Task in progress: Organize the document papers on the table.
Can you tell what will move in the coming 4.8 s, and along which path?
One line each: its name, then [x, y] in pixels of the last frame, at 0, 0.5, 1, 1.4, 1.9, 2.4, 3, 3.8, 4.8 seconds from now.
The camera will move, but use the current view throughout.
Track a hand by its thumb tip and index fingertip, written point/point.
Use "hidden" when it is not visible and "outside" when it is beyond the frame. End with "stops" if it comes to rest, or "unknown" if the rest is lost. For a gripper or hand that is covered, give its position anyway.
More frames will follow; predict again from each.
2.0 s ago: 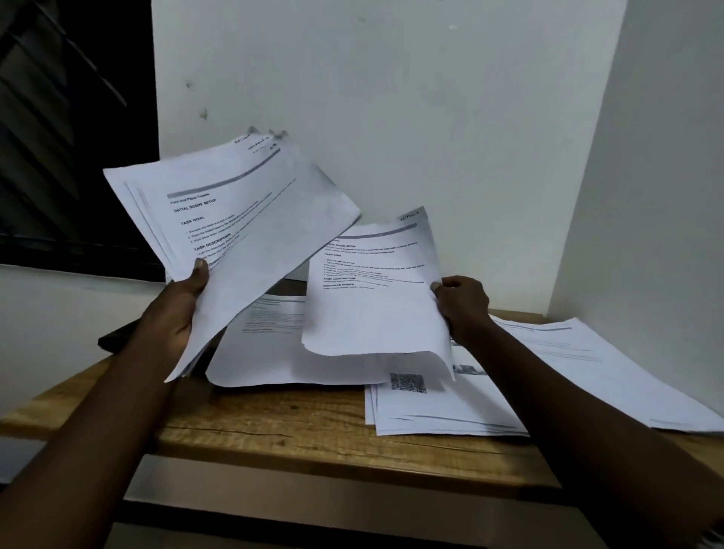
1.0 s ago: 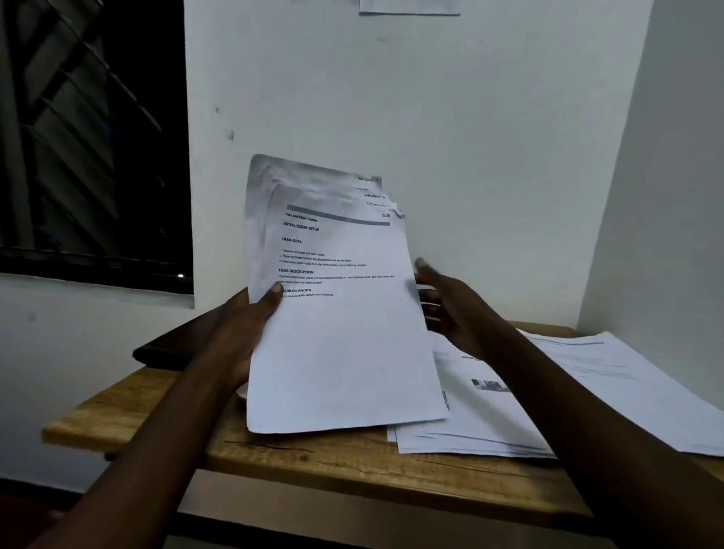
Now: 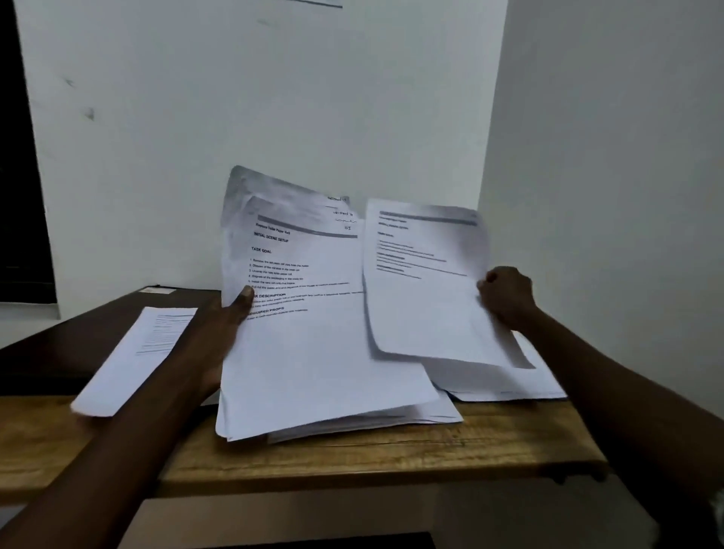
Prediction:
stack of printed text pages: [311, 323] [315, 331] [321, 330] [309, 335] [320, 338] [317, 324] [93, 220] [240, 301] [231, 266]
printed text sheet: [436, 283] [468, 353] [464, 374] [464, 374] hidden hidden hidden hidden hidden
printed text sheet: [317, 328] [320, 333] [323, 329] [428, 291] [480, 356] [516, 364] stops
printed text sheet: hidden hidden hidden [310, 341] [320, 343] [315, 327] [310, 273] hidden [121, 357]
sheet with photos and QR code: hidden hidden hidden hidden hidden hidden [124, 225] [243, 307] [426, 298]
left hand: [253, 286]/[265, 288] [255, 301]/[275, 302] [242, 292]/[263, 293] [246, 303]/[259, 304] [244, 303]/[259, 302] [231, 293]/[247, 292] [87, 261]/[129, 263] [159, 285]/[177, 281] [200, 298]/[240, 289]
right hand: [485, 286]/[482, 293] [500, 323]/[506, 311] [376, 284]/[384, 275] [472, 275]/[470, 281] [510, 341]/[508, 316] [362, 291]/[364, 280] [353, 294]/[352, 296] [316, 253]/[303, 286] [454, 313]/[451, 319]

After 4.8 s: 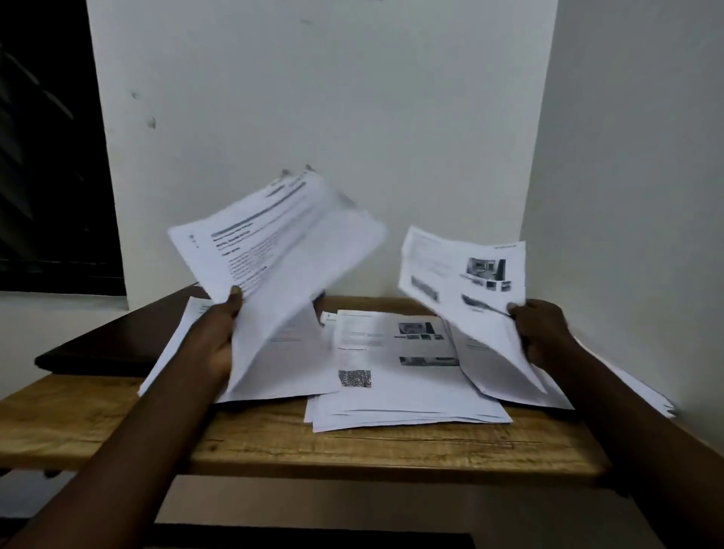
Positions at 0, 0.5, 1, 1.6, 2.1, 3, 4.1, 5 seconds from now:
stack of printed text pages: [277, 260] [324, 298] [296, 300] [292, 310] [356, 318] [255, 353] [250, 355] [234, 327]
sheet with photos and QR code: [469, 294] [455, 373] [435, 395] hidden hidden hidden hidden hidden
left hand: [249, 291]/[285, 283] [263, 284]/[271, 280] [269, 287]/[282, 291] [273, 294]/[287, 295] [273, 293]/[291, 294] [200, 326]/[200, 301] [208, 308]/[189, 314] [180, 291]/[193, 284]
right hand: [500, 310]/[497, 316] [419, 293]/[430, 300] [455, 282]/[460, 300] [443, 305]/[441, 314] [425, 301]/[420, 308] [309, 316]/[327, 299] [310, 336]/[319, 331] [284, 301]/[300, 300]

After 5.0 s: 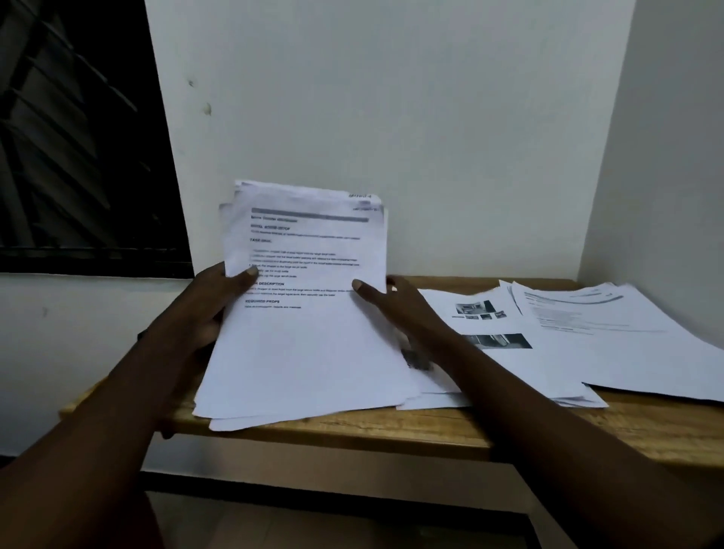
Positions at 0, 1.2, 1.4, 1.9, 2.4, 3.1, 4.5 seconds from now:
stack of printed text pages: [308, 308] [321, 185] [324, 218] [322, 204] [406, 282] [426, 299] [413, 298]
left hand: [259, 274]/[268, 267] [274, 184]/[263, 164] [287, 241]/[278, 226] [281, 232]/[275, 215] [362, 253]/[370, 251] [382, 259]/[388, 254] [370, 265]/[375, 262]
right hand: [356, 283]/[368, 281] [352, 208]/[359, 197] [351, 237]/[358, 228] [347, 234]/[351, 224] [445, 271]/[430, 278] [477, 250]/[467, 257] [472, 254]/[462, 252]

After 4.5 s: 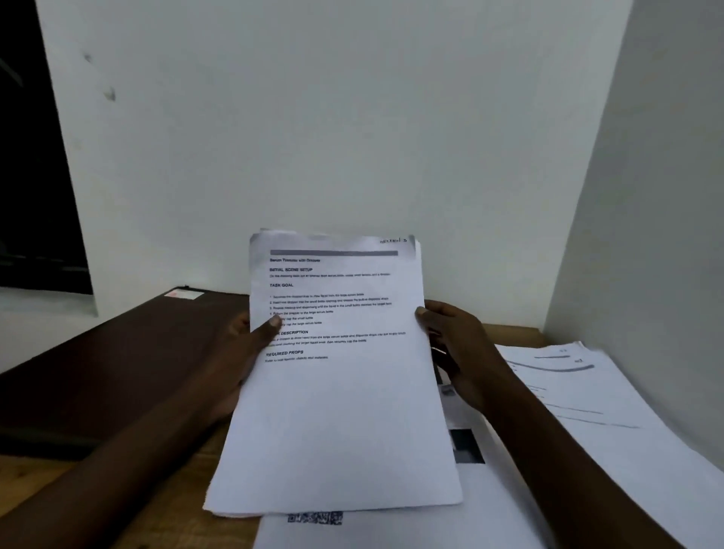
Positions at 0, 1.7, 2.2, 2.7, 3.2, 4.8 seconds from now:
stack of printed text pages: [337, 368] [292, 332] [159, 263] [214, 314] [228, 369] [185, 370]
printed text sheet: hidden [403, 382] [165, 456] outside stops
left hand: [282, 320]/[293, 314] [212, 294]/[230, 274] [58, 252]/[75, 231] [112, 282]/[133, 259] [150, 323]/[172, 305] [100, 339]/[122, 312]
right hand: [416, 312]/[405, 307] [410, 310]/[406, 313] [281, 336]/[269, 336] [305, 309]/[285, 330] [322, 321]/[309, 327] [431, 301]/[436, 300]

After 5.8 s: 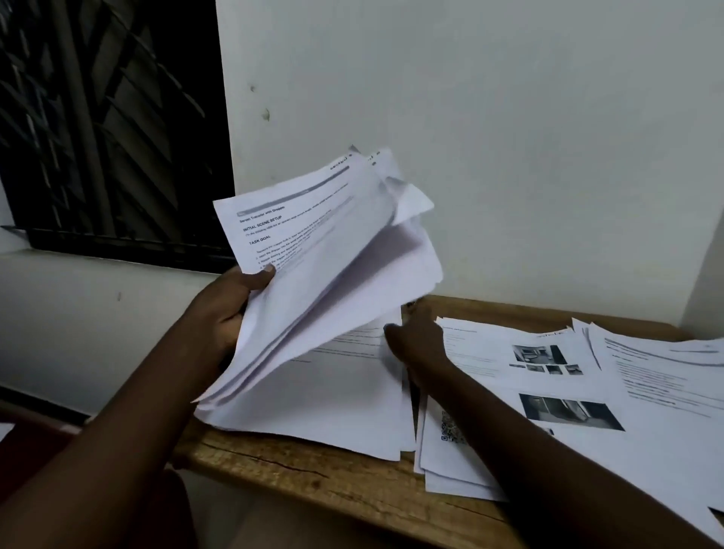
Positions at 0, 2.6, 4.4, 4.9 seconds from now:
stack of printed text pages: [317, 266] [268, 248] [385, 290] [328, 281]
printed text sheet: hidden [324, 370] [338, 430] hidden
printed text sheet: hidden hidden [502, 315] [340, 362]
left hand: [284, 265]/[289, 247] [233, 264]/[250, 265] [315, 277]/[330, 272] unknown
right hand: [393, 325]/[406, 311] [393, 344]/[407, 328] [508, 270]/[511, 273] [409, 315]/[410, 312]

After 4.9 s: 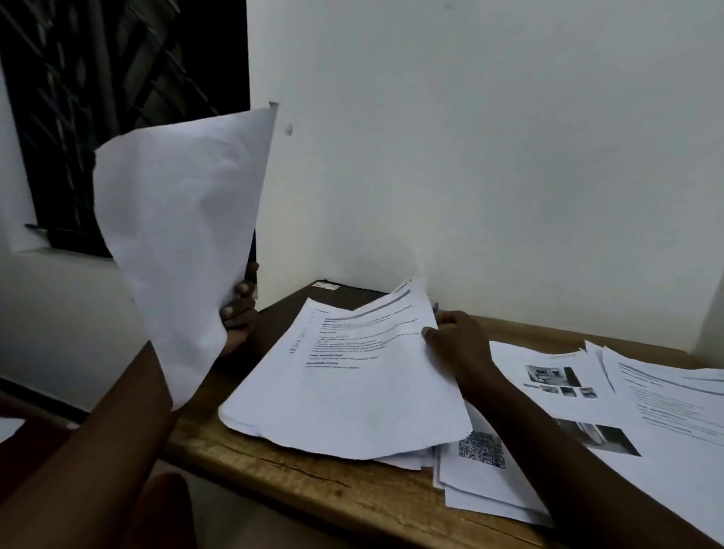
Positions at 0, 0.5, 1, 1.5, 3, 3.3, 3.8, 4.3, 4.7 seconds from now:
stack of printed text pages: [354, 294] [299, 282] [359, 380] [341, 369] [358, 371] stops
stack of pages with photos and QR codes: [549, 430] [549, 430] [549, 430] [549, 430] [590, 447] [565, 444] [572, 439] [601, 352] outside
printed text sheet: [356, 374] [364, 387] hidden hidden hidden hidden hidden hidden hidden
right hand: [426, 331]/[427, 328] [422, 331]/[432, 332] [433, 354]/[437, 358] [396, 372]/[393, 356] [581, 396]/[583, 369] [585, 402]/[589, 379] [582, 401]/[584, 373] [560, 331]/[536, 327] [625, 234]/[620, 210]

